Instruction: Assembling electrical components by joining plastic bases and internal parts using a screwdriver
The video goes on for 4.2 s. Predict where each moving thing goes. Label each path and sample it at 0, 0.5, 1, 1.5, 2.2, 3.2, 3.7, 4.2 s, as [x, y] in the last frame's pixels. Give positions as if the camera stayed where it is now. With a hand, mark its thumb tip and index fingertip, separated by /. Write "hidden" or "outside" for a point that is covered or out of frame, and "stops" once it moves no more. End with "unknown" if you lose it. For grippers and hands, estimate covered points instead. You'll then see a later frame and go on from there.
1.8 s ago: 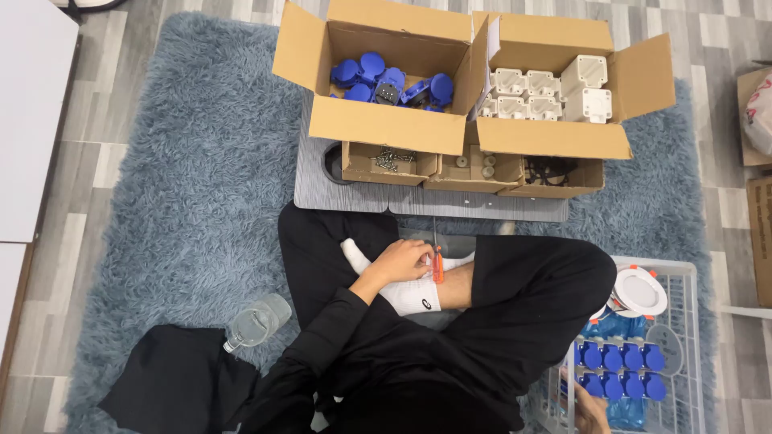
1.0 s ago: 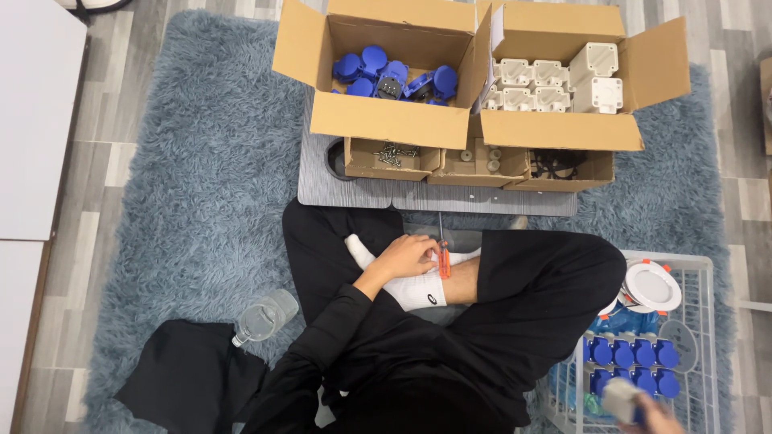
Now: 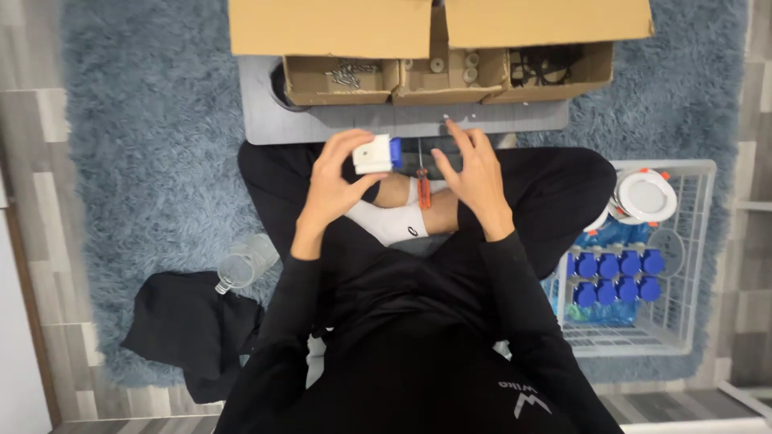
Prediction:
white socket box with blue lid: [376, 154] [398, 139] [403, 142] [403, 138] [411, 145] [412, 148] stops
left hand: [387, 174]/[373, 139] [403, 160]/[400, 123] [391, 147]/[399, 134] [403, 138]/[392, 135] [408, 149]/[412, 136] [419, 154]/[416, 137] [430, 134]/[428, 128] [433, 172]/[430, 146]
right hand: [434, 152]/[447, 124] [443, 147]/[458, 129] [482, 143]/[489, 138] [510, 138]/[513, 135] [409, 161]/[430, 129] stops

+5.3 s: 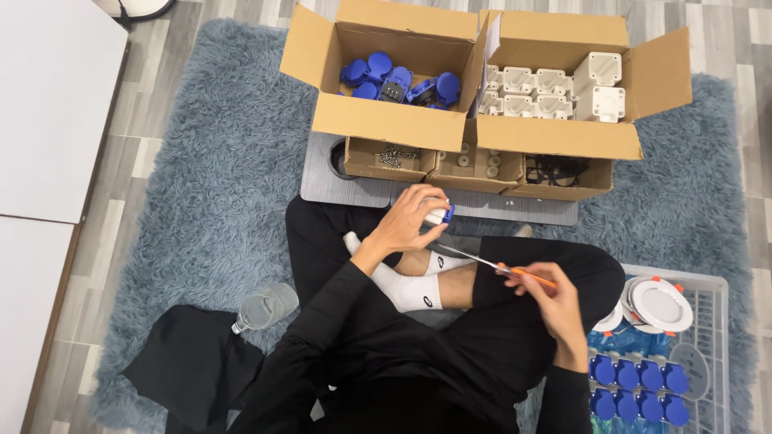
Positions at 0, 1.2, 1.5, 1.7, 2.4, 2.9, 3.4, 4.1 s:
white socket box with blue lid: [439, 213] [429, 211] [430, 211] [429, 210] [418, 206] stops
orange-handled screwdriver: [497, 266] [502, 248] [502, 249] [500, 248] [488, 241] [486, 236] [489, 234] [492, 230]
left hand: [444, 225]/[448, 205] [437, 222]/[440, 199] [438, 222]/[440, 199] [437, 223]/[439, 199] [418, 221]/[429, 190] stops
right hand: [526, 278]/[526, 269] [546, 257]/[540, 252] [537, 254]/[530, 249] [526, 261]/[531, 250] [527, 239]/[509, 237] [523, 231]/[509, 230] [523, 228]/[507, 232] [526, 223]/[511, 225]

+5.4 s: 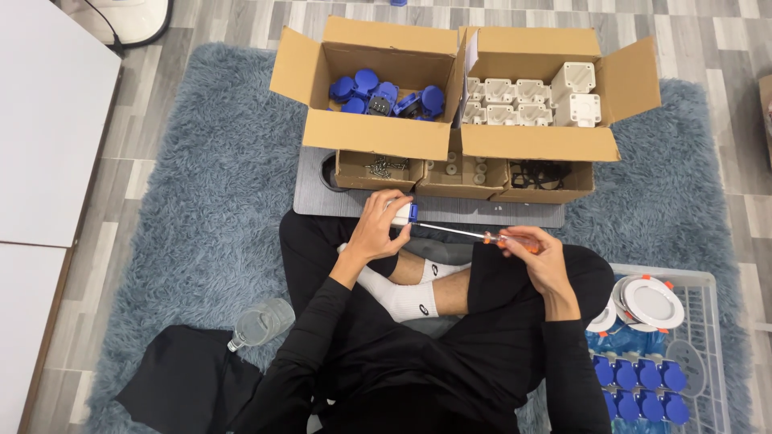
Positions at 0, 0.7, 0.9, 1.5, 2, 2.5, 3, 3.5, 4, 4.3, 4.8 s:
left hand: [409, 225]/[412, 197] [409, 226]/[412, 197] [408, 226]/[412, 197] [410, 219]/[411, 194] [391, 180]/[391, 180] [413, 222]/[410, 191] [410, 226]/[419, 211] [419, 224]/[416, 218] [421, 222]/[415, 220] [421, 220]/[416, 218] [420, 220]/[417, 213]
right hand: [507, 242]/[509, 226] [516, 227]/[501, 228] [507, 237]/[509, 223] [512, 234]/[508, 229] [525, 235]/[518, 229] [523, 236]/[518, 224] [530, 232]/[522, 229] [522, 234]/[515, 230] [522, 234]/[515, 229] [522, 234]/[514, 230] [506, 244]/[510, 233]

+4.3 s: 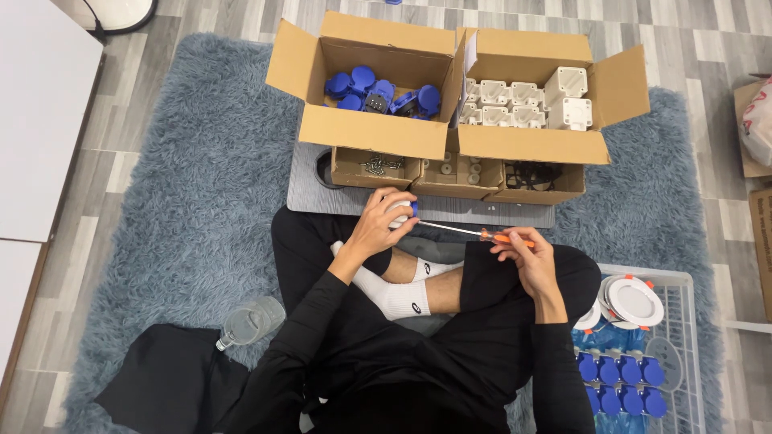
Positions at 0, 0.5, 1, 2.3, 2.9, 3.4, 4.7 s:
right hand: [514, 234]/[506, 230] [499, 243]/[503, 232] [504, 238]/[505, 228] [511, 230]/[501, 231] stops

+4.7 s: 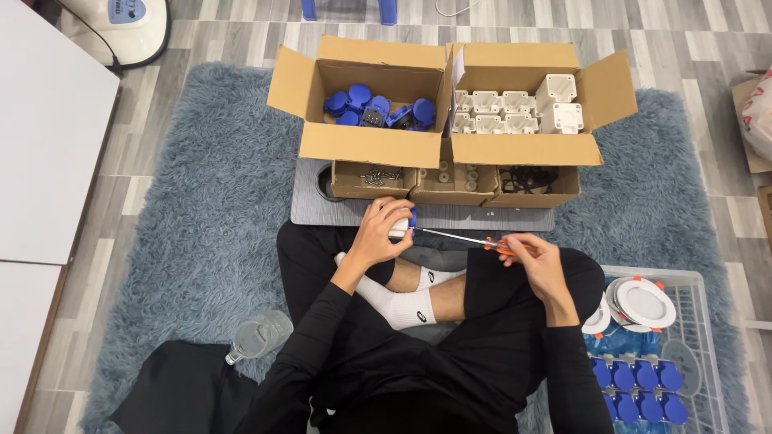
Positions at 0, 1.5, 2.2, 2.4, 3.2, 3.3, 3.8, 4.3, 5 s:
left hand: [411, 231]/[412, 218] [413, 235]/[412, 200] [419, 237]/[415, 226] stops

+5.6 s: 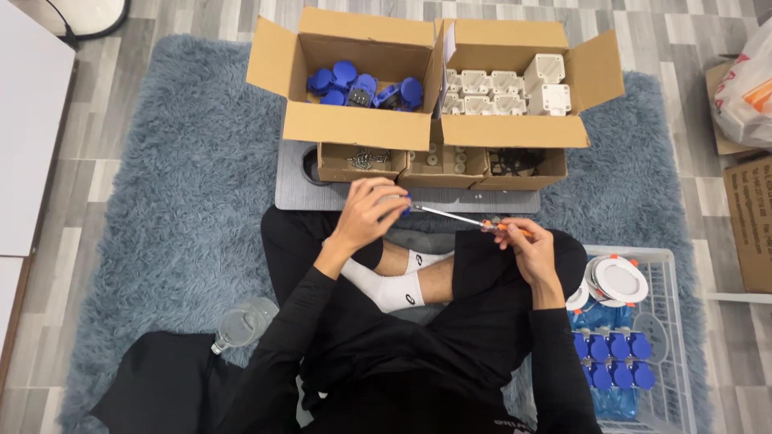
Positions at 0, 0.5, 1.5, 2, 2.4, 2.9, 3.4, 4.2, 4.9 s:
white socket box with blue lid: [396, 203] [391, 203] [395, 204] [396, 206] [396, 206] [393, 203] [395, 201] [404, 193] [425, 206]
orange-handled screwdriver: [479, 223] [479, 220] [475, 230] [475, 233] [474, 232] [476, 232] [450, 256] [419, 255] [427, 246]
left hand: [405, 205]/[408, 203] [376, 177]/[372, 182] [409, 218]/[407, 209] [405, 217]/[408, 209] [404, 217]/[406, 214] [405, 212]/[407, 209] [403, 199]/[406, 196] [410, 221]/[422, 190] [418, 225]/[435, 205]
right hand: [509, 225]/[504, 220] [515, 225]/[507, 220] [511, 228]/[504, 226] [510, 230]/[505, 229] [508, 230]/[503, 228] [514, 231]/[508, 230] [473, 251]/[471, 249] [414, 284]/[414, 265] [440, 257]/[438, 245]

